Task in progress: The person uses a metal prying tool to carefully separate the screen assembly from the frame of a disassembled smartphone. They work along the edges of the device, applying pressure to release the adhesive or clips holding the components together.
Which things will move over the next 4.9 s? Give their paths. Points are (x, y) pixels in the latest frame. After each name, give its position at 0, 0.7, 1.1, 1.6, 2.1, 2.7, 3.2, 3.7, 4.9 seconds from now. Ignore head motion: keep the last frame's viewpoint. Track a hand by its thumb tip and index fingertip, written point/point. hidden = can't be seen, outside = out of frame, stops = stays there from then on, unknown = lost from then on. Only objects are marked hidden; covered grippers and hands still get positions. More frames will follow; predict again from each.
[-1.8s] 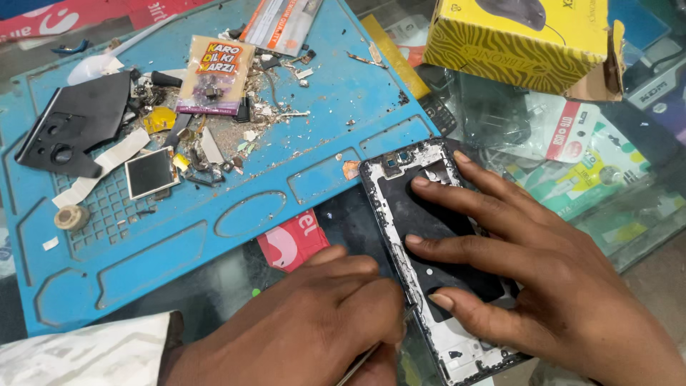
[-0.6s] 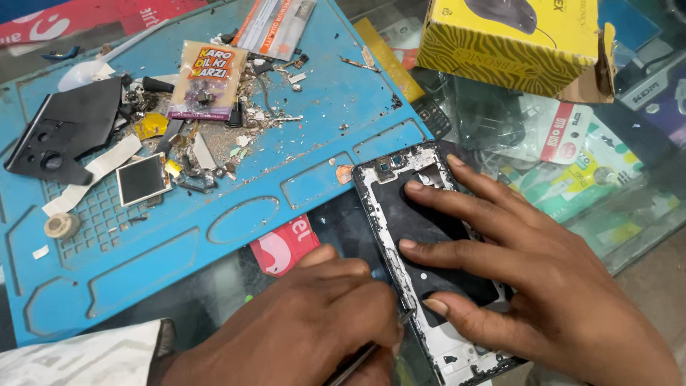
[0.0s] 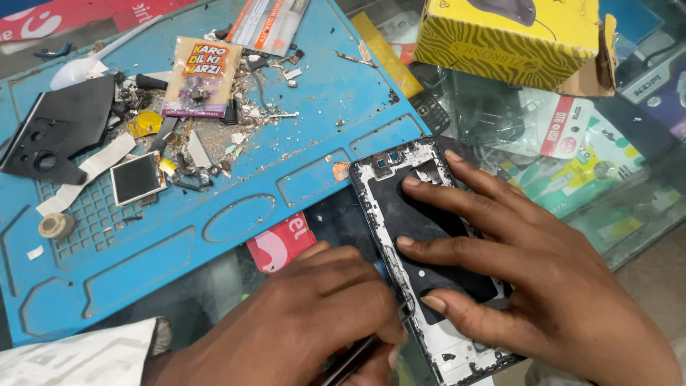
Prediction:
metal tweezers: (352, 360) (349, 362) (347, 367) (340, 380) (344, 377) (395, 311) (348, 377) stops
left hand: (383, 364)/(378, 346) (375, 375)/(372, 349) (382, 382)/(376, 353) (381, 373)/(378, 347) (378, 380)/(365, 359) (375, 380)/(366, 352) (373, 378)/(370, 353) (375, 378)/(369, 356) (380, 377)/(383, 348)

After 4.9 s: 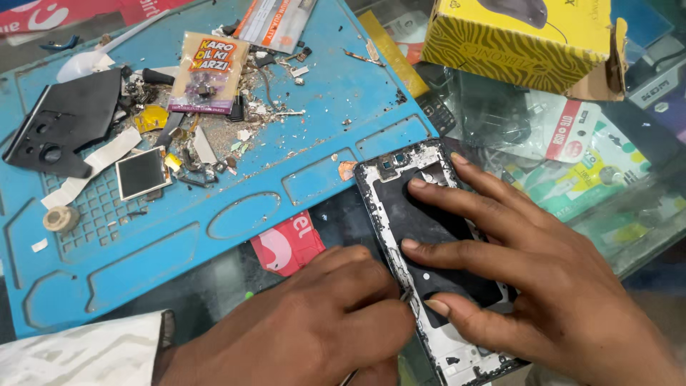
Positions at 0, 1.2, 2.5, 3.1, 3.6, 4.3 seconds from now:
metal tweezers: (349, 377) hidden (353, 374) (354, 376) (339, 346) (349, 356)
left hand: (385, 376)/(389, 346) (391, 374)/(393, 348) (386, 375)/(385, 346) (384, 378)/(376, 352) (387, 347)/(376, 322) (386, 344)/(375, 325)
right hand: (441, 311)/(417, 254) (439, 312)/(417, 264) (438, 313)/(415, 261) (439, 316)/(414, 265) (442, 322)/(428, 288) (441, 328)/(428, 300)

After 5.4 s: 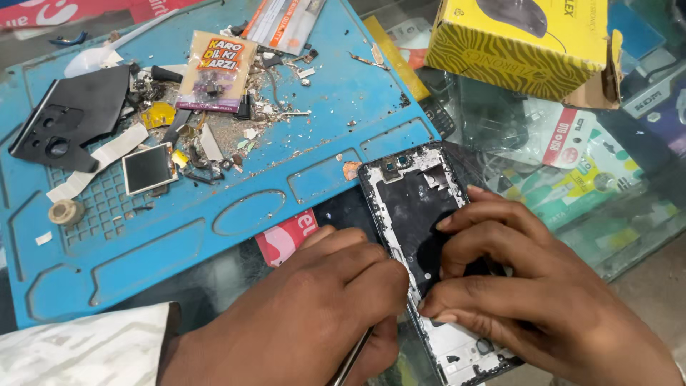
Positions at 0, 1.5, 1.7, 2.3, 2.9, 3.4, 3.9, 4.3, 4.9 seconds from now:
right hand: (445, 331)/(430, 303) (456, 322)/(433, 300) (457, 332)/(435, 319) (455, 328)/(431, 306) (457, 328)/(432, 304) (460, 335)/(431, 311) (460, 337)/(433, 321) stops

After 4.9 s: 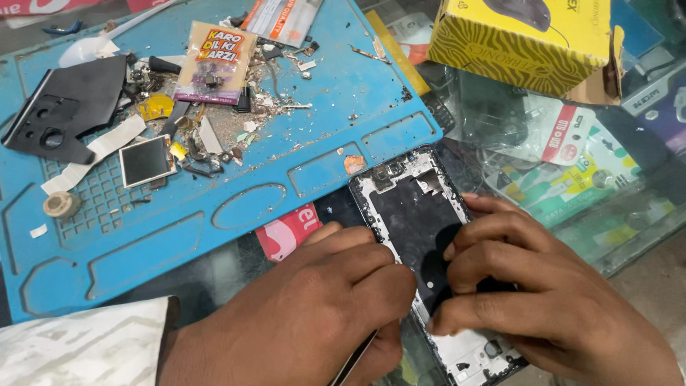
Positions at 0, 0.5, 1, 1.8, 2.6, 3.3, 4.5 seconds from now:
left hand: (390, 350)/(399, 313) (391, 346)/(405, 314) (391, 348)/(398, 318) (393, 348)/(396, 315) (392, 349)/(397, 317) (387, 347)/(394, 317) (374, 354)/(372, 333)
right hand: (461, 336)/(434, 316) (458, 327)/(427, 303) (451, 322)/(424, 300) (455, 325)/(431, 302) (454, 327)/(431, 306) (458, 331)/(432, 306) (484, 288)/(499, 275)

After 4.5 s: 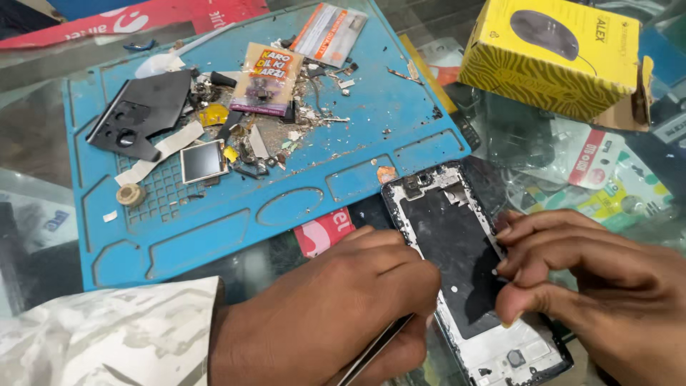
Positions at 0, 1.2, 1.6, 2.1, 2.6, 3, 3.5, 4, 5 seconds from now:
disassembled smartphone frame: (467, 270) (473, 296) (502, 353) (477, 337) (448, 318) (421, 301) (427, 289) (434, 281) (431, 269)
metal tweezers: (377, 346) (375, 293) (415, 365) (494, 371) (461, 364) (324, 360) (294, 367) outside outside
left hand: (400, 350)/(399, 330) (446, 292)/(422, 265) outside/(456, 363) outside/(504, 385) (523, 378)/(510, 359) outside/(385, 317) (373, 327)/(372, 311) outside/(382, 380) (414, 382)/(384, 370)
right hand: (508, 296)/(523, 283) (487, 358)/(482, 282) outside/(508, 359) unknown

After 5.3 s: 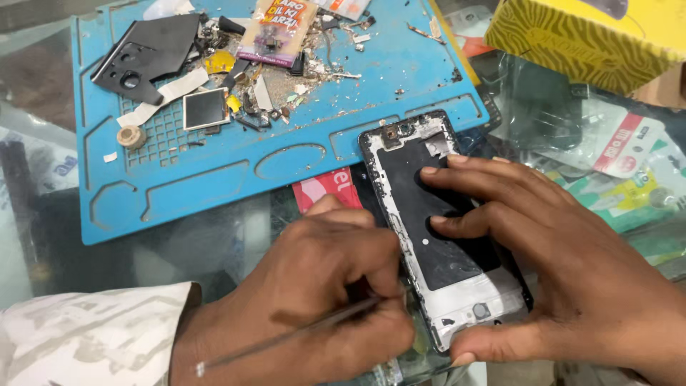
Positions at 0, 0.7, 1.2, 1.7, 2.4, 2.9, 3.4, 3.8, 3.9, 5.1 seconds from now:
disassembled smartphone frame: (442, 227) (443, 227) (454, 224) (449, 221) (451, 223) (452, 232) (453, 234) (457, 234) stops
metal tweezers: (305, 329) (323, 318) (344, 326) (301, 331) (335, 337) (353, 337) (374, 341) (404, 319) (402, 325) (360, 346)
left hand: (397, 344)/(372, 321) (381, 314)/(382, 291) (395, 322)/(379, 306) (377, 318)/(352, 311) (384, 325)/(355, 321) (384, 342)/(378, 325) (392, 358)/(394, 329) (367, 377)/(378, 342) (367, 381)/(387, 349) (395, 351)/(417, 282)
right hand: (460, 359)/(445, 236) (485, 350)/(436, 222) (477, 352)/(449, 209) (471, 339)/(444, 208) (465, 339)/(441, 200) (463, 343)/(444, 221) (465, 356)/(456, 231) (468, 359)/(462, 232) (469, 361)/(464, 233) (474, 362)/(458, 235)

